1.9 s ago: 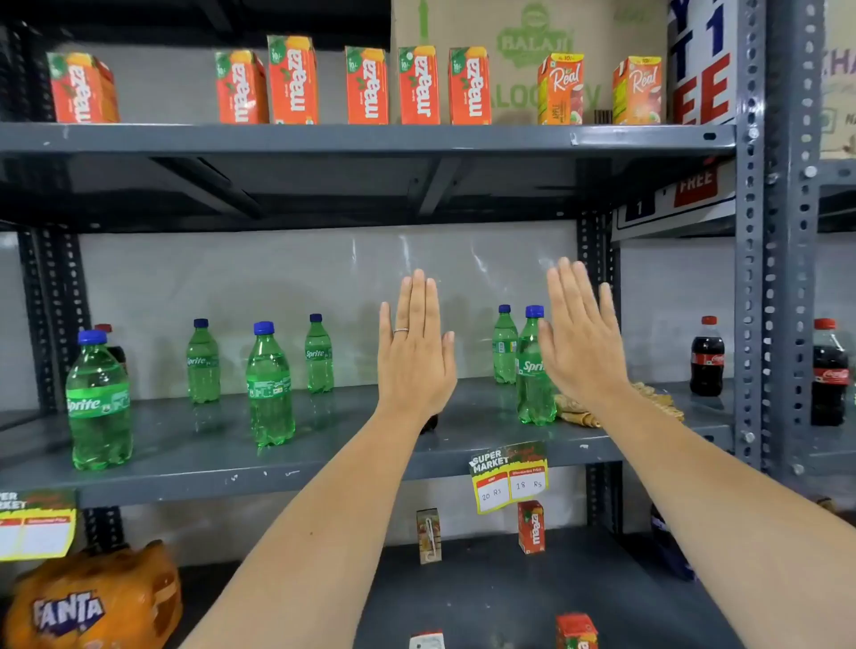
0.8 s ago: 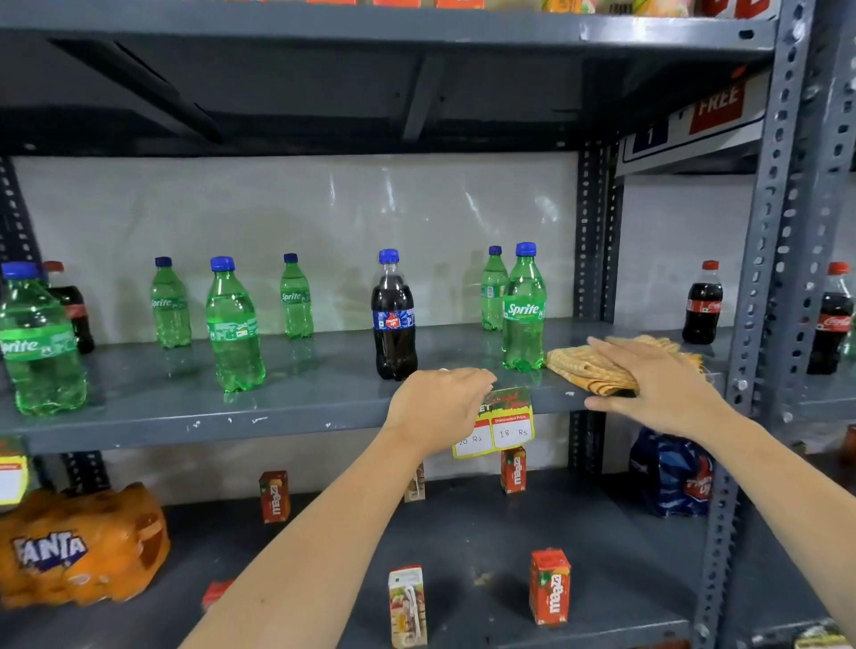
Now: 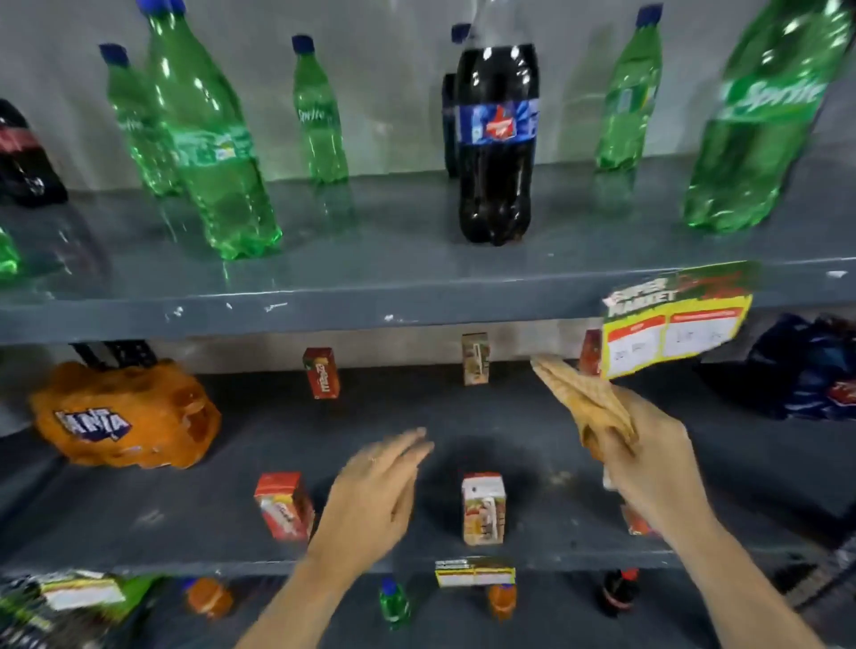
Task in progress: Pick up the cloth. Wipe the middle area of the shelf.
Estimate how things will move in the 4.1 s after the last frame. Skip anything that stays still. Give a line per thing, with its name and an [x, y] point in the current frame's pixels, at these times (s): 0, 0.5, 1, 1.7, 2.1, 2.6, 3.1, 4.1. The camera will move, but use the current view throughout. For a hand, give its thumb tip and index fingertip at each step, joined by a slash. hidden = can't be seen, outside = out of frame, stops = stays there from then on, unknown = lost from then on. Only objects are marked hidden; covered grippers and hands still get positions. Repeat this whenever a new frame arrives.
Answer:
orange checkered cloth: [588, 404] [564, 426] [532, 415] [561, 485] [564, 530] [560, 552] [558, 541] [552, 437]
left hand: [408, 476]/[429, 444] [400, 541]/[414, 519] [396, 532]/[411, 507] [394, 533]/[409, 507] [393, 531]/[408, 508] [393, 530]/[409, 506] [474, 547]/[454, 476] [412, 561]/[408, 527]
right hand: [605, 431]/[578, 400] [540, 430]/[539, 422] [536, 425]/[517, 408] [565, 519]/[513, 483] [581, 566]/[519, 527] [592, 550]/[542, 534] [552, 531]/[534, 518] [546, 423]/[551, 416]

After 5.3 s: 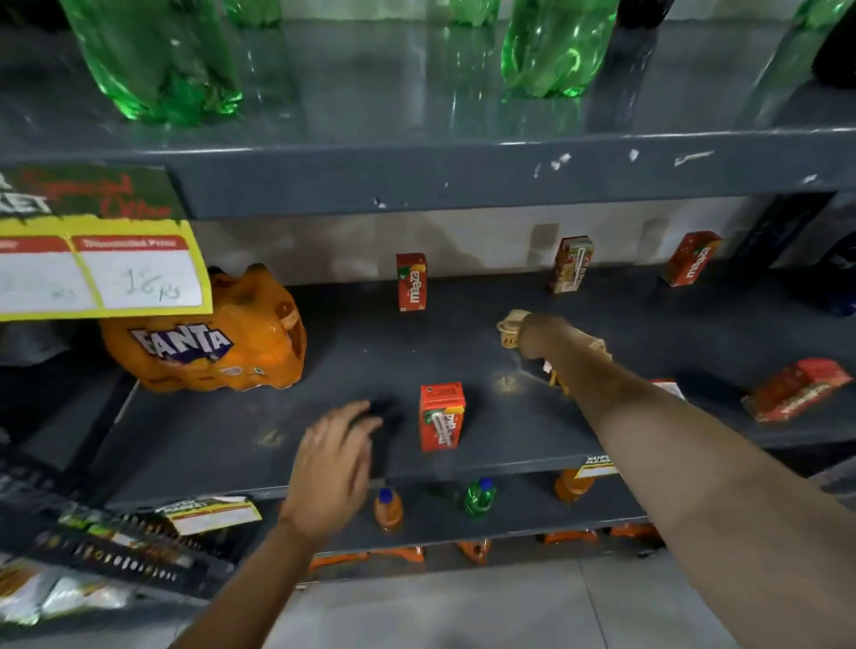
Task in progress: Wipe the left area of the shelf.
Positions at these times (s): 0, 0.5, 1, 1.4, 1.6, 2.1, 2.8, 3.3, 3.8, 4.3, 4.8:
orange checkered cloth: [546, 345] [507, 330] [495, 354] [515, 360] [519, 390] [520, 478] [522, 450] [514, 411] [392, 356] [399, 316] [280, 433]
left hand: [364, 446]/[376, 420] [372, 397]/[377, 366] [373, 402]/[375, 370] [372, 403]/[373, 373] [372, 403]/[374, 373] [371, 401]/[373, 371] [371, 403]/[374, 373] [373, 404]/[375, 372] [285, 423]/[290, 404] [202, 425]/[214, 409] [185, 415]/[206, 406]
right hand: [521, 352]/[523, 346] [501, 337]/[514, 332] [476, 353]/[479, 343] [510, 392]/[476, 357] [526, 424]/[480, 388] [527, 464]/[502, 456] [546, 452]/[523, 438] [545, 418]/[506, 422] [391, 361]/[390, 351] [395, 305]/[388, 298] [288, 417]/[293, 431]

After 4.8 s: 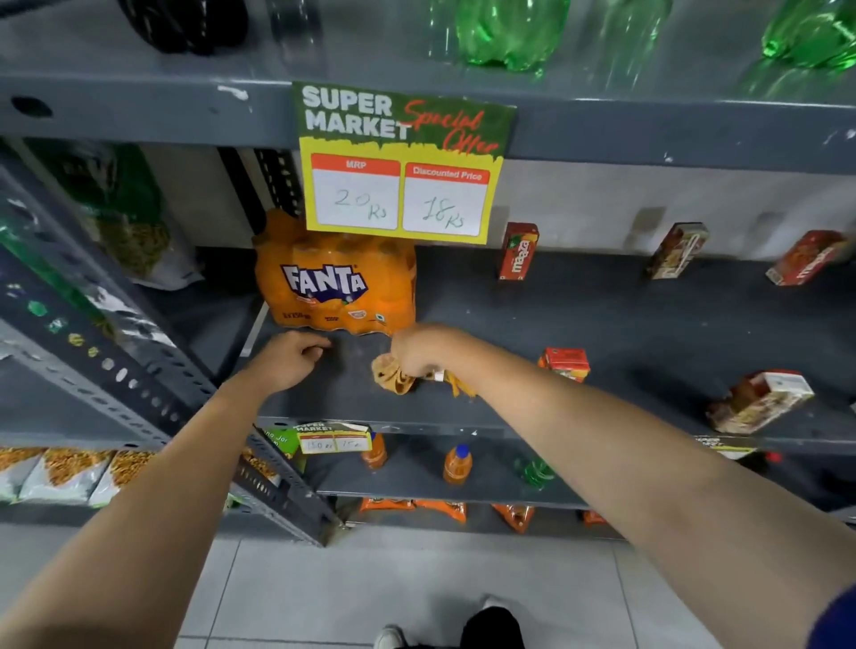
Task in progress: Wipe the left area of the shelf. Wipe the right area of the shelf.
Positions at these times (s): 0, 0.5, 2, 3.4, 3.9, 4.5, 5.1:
orange checkered cloth: [408, 375] [354, 375] [434, 361] [457, 423] [502, 257] [505, 325] [610, 379]
left hand: [314, 350]/[328, 344] [313, 335]/[321, 338] [357, 380]/[335, 345] [420, 367]/[420, 345] [467, 351]/[453, 326] [464, 363]/[451, 326] [462, 362]/[450, 326]
right hand: [414, 362]/[420, 374] [373, 380]/[343, 390] [462, 352]/[434, 339] [475, 444]/[437, 430] [501, 233]/[477, 220] [517, 317]/[499, 319] [629, 385]/[582, 379]

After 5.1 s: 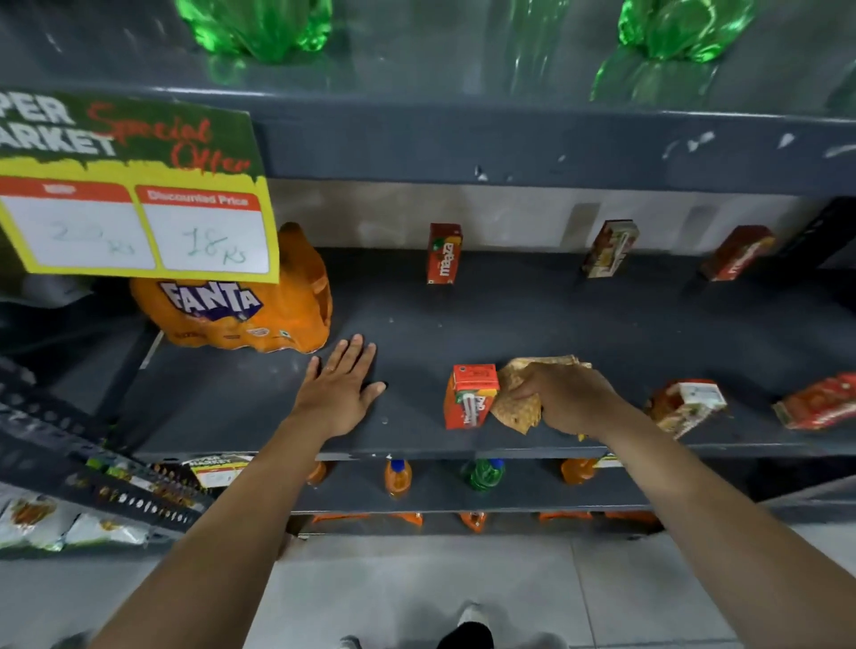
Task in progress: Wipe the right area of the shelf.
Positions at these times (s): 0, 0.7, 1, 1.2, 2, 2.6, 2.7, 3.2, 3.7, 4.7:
orange checkered cloth: [532, 391] [525, 327] [556, 418] [538, 367] [595, 263] [557, 295] [575, 309] [707, 340] [666, 357] outside
left hand: [380, 379]/[369, 339] [388, 377]/[396, 336] [387, 379]/[398, 341] [388, 380]/[396, 344] [530, 305]/[521, 279] [582, 391]/[547, 339] stops
right hand: [551, 397]/[505, 391] [533, 340]/[514, 325] [566, 438]/[529, 417] [571, 373]/[556, 357] [605, 239]/[573, 243] [576, 297]/[544, 297] [596, 313]/[561, 318] [696, 350]/[684, 351] [695, 375]/[638, 359] outside

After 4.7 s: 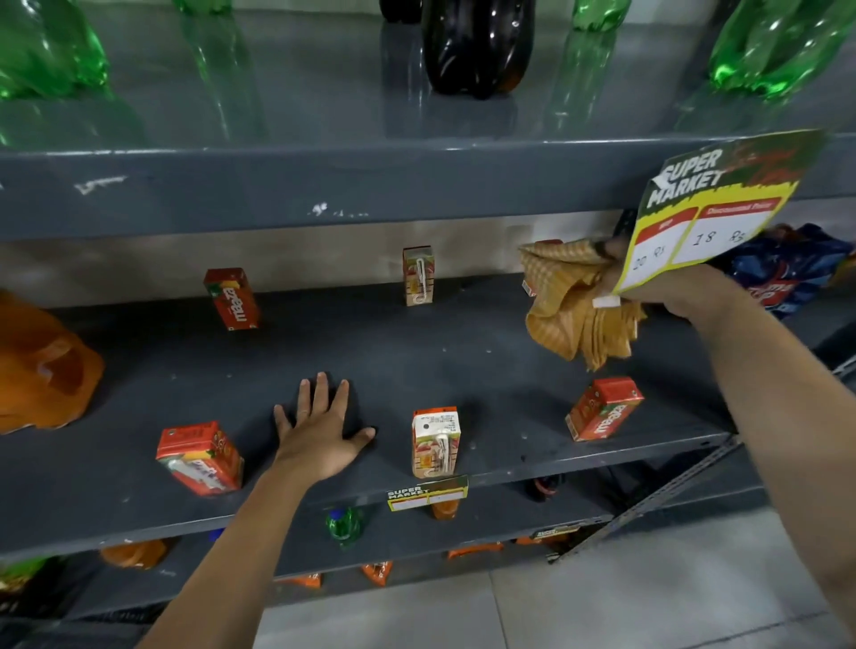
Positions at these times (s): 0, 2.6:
orange checkered cloth: [580, 301] outside
left hand: [371, 425]/[344, 377] [720, 384]/[691, 301]
right hand: [592, 281]/[581, 272] outside

